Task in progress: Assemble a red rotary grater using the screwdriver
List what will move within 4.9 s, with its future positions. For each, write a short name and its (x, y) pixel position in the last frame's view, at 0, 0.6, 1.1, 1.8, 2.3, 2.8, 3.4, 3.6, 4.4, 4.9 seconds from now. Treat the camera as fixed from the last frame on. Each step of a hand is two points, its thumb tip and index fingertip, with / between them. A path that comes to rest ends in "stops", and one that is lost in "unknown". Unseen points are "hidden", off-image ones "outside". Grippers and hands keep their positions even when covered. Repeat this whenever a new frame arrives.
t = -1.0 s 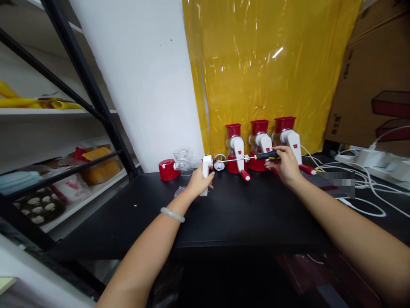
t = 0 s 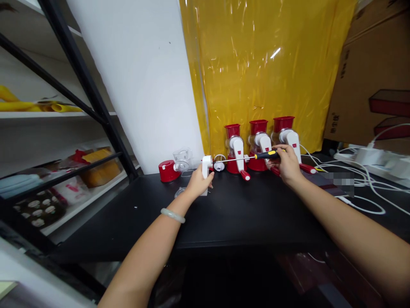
right hand: (274, 147)/(276, 148) (278, 148)/(275, 148) (276, 144)/(276, 148) (277, 147)/(276, 148) (283, 142)/(274, 149) (274, 145)/(275, 149) (279, 147)/(274, 149) (277, 148)/(274, 149) (280, 147)/(275, 149) (276, 148)/(274, 149)

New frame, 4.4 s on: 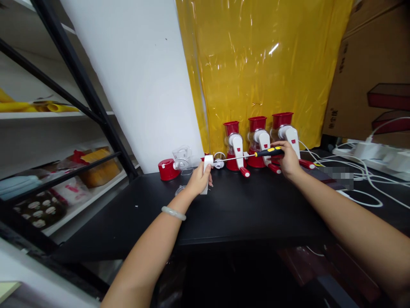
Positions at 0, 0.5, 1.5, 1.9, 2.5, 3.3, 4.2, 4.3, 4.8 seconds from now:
black and yellow screwdriver: (254, 155) (254, 156) (254, 155) (254, 156) (253, 156) (252, 155) (249, 145) (247, 145) (250, 154)
left hand: (211, 165)/(212, 169) (210, 165)/(211, 170) (211, 165)/(212, 169) (210, 164)/(210, 169) (211, 165)/(211, 170) (209, 164)/(209, 170) (214, 155)/(209, 157) (211, 152)/(208, 156) (213, 155)/(211, 162)
right hand: (280, 144)/(274, 146) (276, 145)/(274, 146) (277, 148)/(273, 147) (274, 144)/(273, 147) (275, 148)/(273, 146) (277, 142)/(272, 147) (266, 132)/(268, 138) (266, 133)/(268, 141) (269, 140)/(269, 150)

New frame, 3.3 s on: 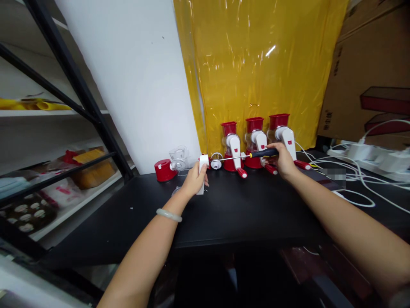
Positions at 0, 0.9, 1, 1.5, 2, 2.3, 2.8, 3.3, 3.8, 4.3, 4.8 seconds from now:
black and yellow screwdriver: (249, 155) (246, 145) (244, 145) (247, 154) stops
left hand: (206, 164)/(206, 170) (211, 155)/(206, 156) (208, 152)/(205, 155) (209, 155)/(208, 162) (212, 159)/(209, 165) stops
right hand: (274, 142)/(269, 147) (263, 132)/(265, 138) (263, 133)/(265, 140) (266, 140)/(266, 150) (266, 145)/(265, 145) (265, 142)/(265, 146) (272, 140)/(265, 145) (267, 144)/(265, 145) (269, 139)/(264, 147) (269, 144)/(264, 144) (267, 139)/(264, 146)

